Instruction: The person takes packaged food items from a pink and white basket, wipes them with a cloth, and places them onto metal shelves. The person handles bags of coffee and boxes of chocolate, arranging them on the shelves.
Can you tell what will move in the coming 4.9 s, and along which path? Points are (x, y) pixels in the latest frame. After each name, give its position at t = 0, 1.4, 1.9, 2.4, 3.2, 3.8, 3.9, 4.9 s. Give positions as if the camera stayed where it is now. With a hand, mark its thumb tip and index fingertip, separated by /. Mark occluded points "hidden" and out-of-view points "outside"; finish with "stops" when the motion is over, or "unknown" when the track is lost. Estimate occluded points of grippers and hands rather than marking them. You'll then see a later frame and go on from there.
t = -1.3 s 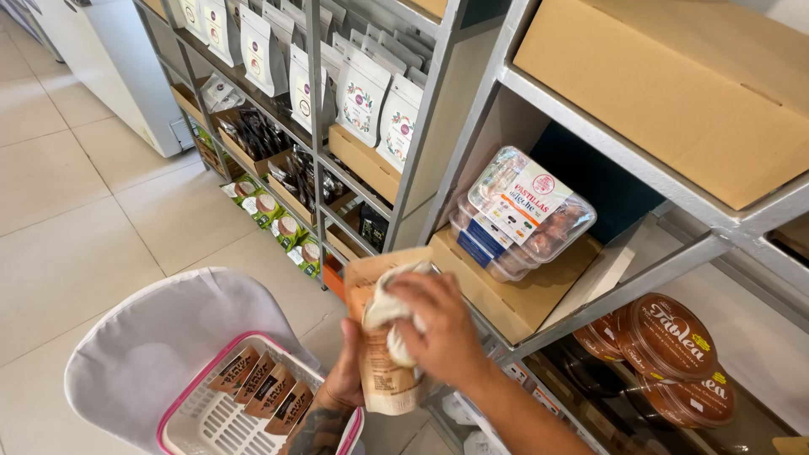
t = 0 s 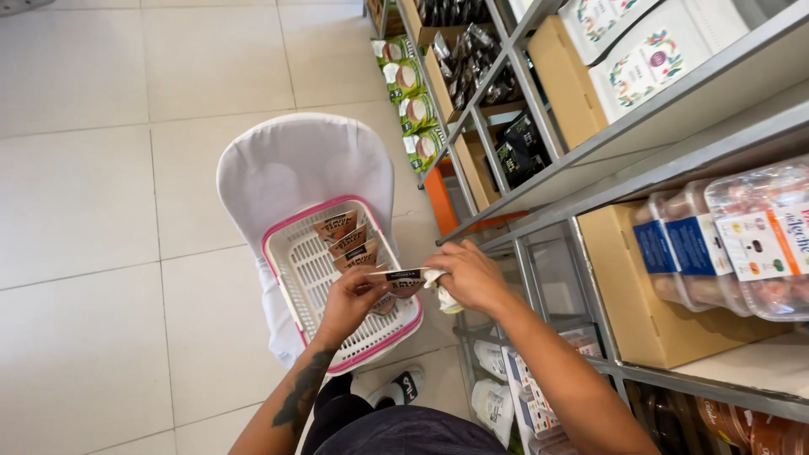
white and yellow cloth: (444, 291) (329, 248) (357, 287) (605, 271) outside outside outside (534, 230)
orange Premium Tablea pouch: (401, 282) (296, 252) (284, 265) hidden hidden hidden hidden hidden
left hand: (385, 288)/(385, 278) (292, 259)/(288, 251) (337, 277)/(332, 263) unknown
right hand: (444, 278)/(426, 266) (330, 237)/(319, 222) (370, 254)/(367, 250) (597, 298)/(618, 265) outside outside outside (546, 264)/(556, 234)

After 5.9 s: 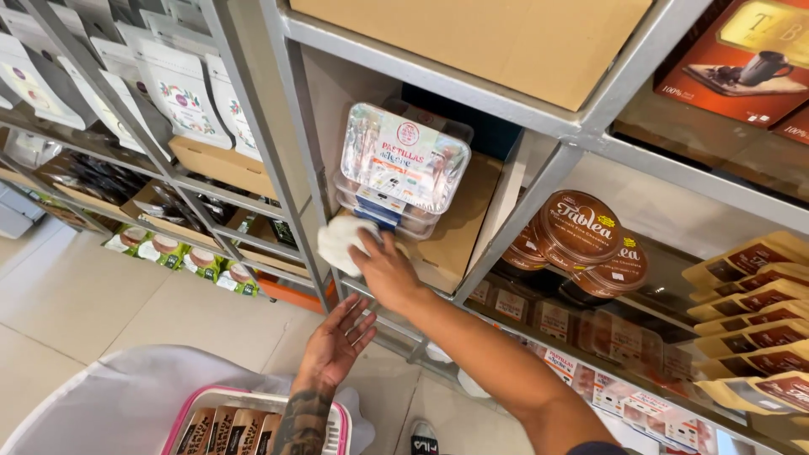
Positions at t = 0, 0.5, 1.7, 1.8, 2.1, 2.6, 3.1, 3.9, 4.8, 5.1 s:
white and yellow cloth: (344, 243) (402, 306) outside outside outside outside outside (281, 371) (314, 379) (286, 402)
orange Premium Tablea pouch: hidden hidden hidden hidden hidden hidden hidden hidden (312, 420) (259, 414)
left hand: (340, 303)/(357, 294) (393, 296)/(412, 287) outside outside outside outside outside (241, 374)/(263, 351) (298, 437)/(300, 430) (277, 422)/(274, 406)
right hand: (377, 271)/(353, 247) (412, 337)/(398, 293) outside outside outside outside outside (279, 381)/(264, 345) (318, 385)/(301, 368) (299, 408)/(269, 394)

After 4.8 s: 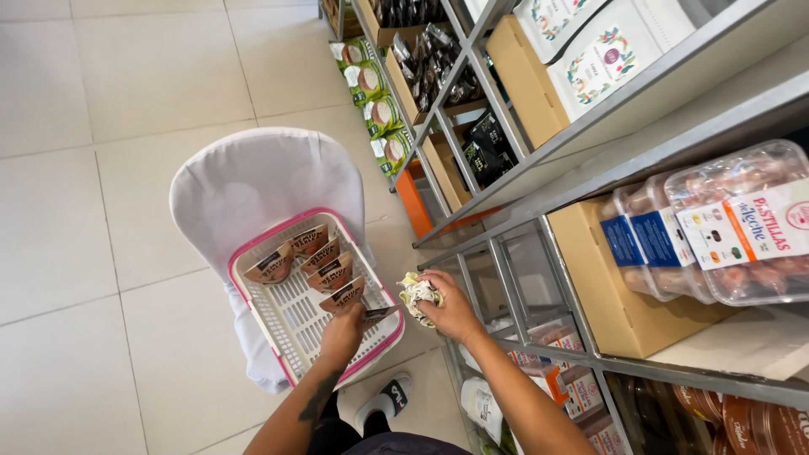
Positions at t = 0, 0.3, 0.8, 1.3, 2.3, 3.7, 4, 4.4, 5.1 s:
white and yellow cloth: (418, 297) (405, 299) (608, 188) (498, 364) hidden outside outside outside (424, 203)
orange Premium Tablea pouch: (375, 316) (381, 289) (485, 272) (507, 192) hidden hidden hidden hidden hidden
left hand: (358, 317)/(362, 314) (384, 304)/(392, 292) (443, 312)/(451, 264) (469, 204)/(479, 193) unknown
right hand: (418, 304)/(416, 280) (410, 312)/(400, 281) (580, 233)/(593, 182) (506, 359)/(498, 338) unknown

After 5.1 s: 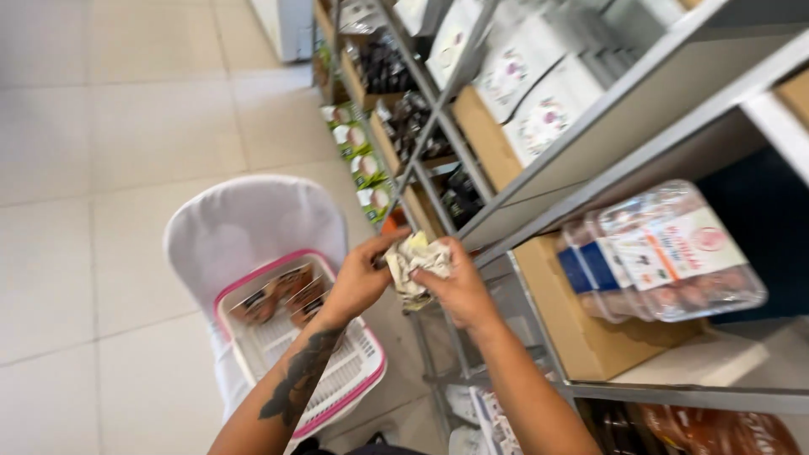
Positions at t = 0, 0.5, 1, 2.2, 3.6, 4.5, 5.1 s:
white and yellow cloth: (417, 267) (371, 327) (404, 329) (504, 354) outside outside outside
orange Premium Tablea pouch: hidden (333, 338) (355, 332) (458, 263) outside outside outside
left hand: (399, 267)/(408, 232) (318, 348)/(314, 333) (337, 330)/(337, 321) (448, 289)/(462, 273) outside outside outside
right hand: (415, 271)/(426, 247) (374, 327)/(373, 311) (397, 334)/(403, 313) (501, 363)/(509, 332) unknown

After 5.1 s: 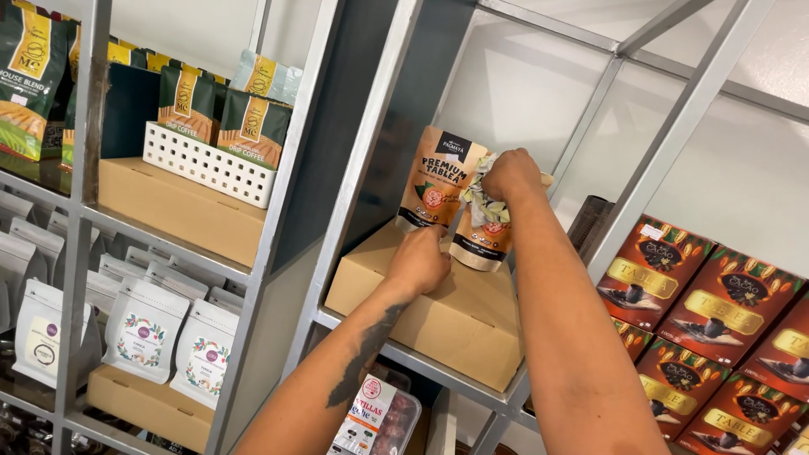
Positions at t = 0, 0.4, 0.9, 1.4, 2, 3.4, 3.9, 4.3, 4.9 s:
white and yellow cloth: (484, 197) (488, 202) (453, 193) outside outside outside outside outside (465, 425)
orange Premium Tablea pouch: (487, 225) (487, 225) (490, 205) stops
orange Premium Tablea pouch: hidden hidden hidden hidden outside outside outside outside (376, 399)
left hand: (446, 256)/(444, 230) (445, 255)/(441, 232) (431, 230)/(429, 211) outside outside outside outside outside outside/(315, 430)
right hand: (496, 186)/(505, 175) (502, 190)/(505, 184) (464, 189)/(479, 185) outside outside outside outside outside (460, 366)/(446, 357)

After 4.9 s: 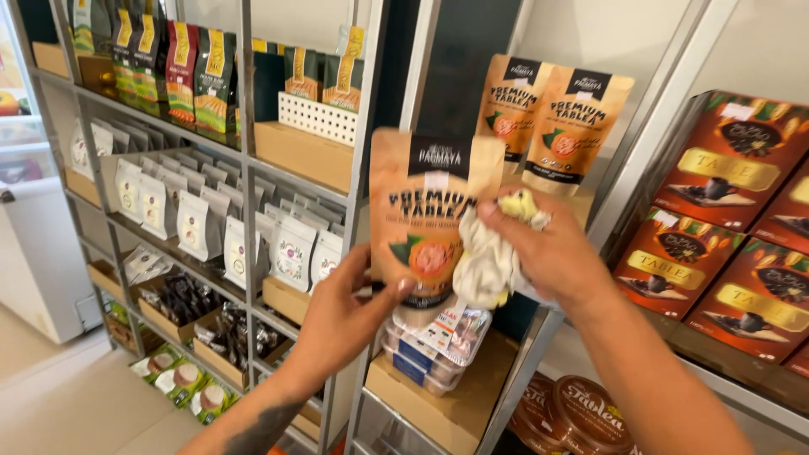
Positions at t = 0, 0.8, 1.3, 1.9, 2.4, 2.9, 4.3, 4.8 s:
white and yellow cloth: (493, 253) (523, 127) (512, 173) (503, 178) (497, 163) (359, 320) outside outside
orange Premium Tablea pouch: (427, 225) (501, 106) (504, 114) (505, 117) (512, 109) hidden hidden hidden
orange Premium Tablea pouch: hidden hidden hidden hidden hidden hidden outside (216, 449)
left hand: (409, 282)/(395, 249) (485, 141)/(468, 130) (482, 145)/(467, 133) (480, 156)/(469, 141) (482, 162)/(481, 137) (336, 320)/(336, 300) outside (181, 454)/(190, 444)
right hand: (485, 207)/(481, 210) (538, 90)/(555, 76) (512, 149)/(524, 149) (500, 159)/(516, 164) (492, 136)/(497, 134) (353, 341)/(348, 293) outside outside

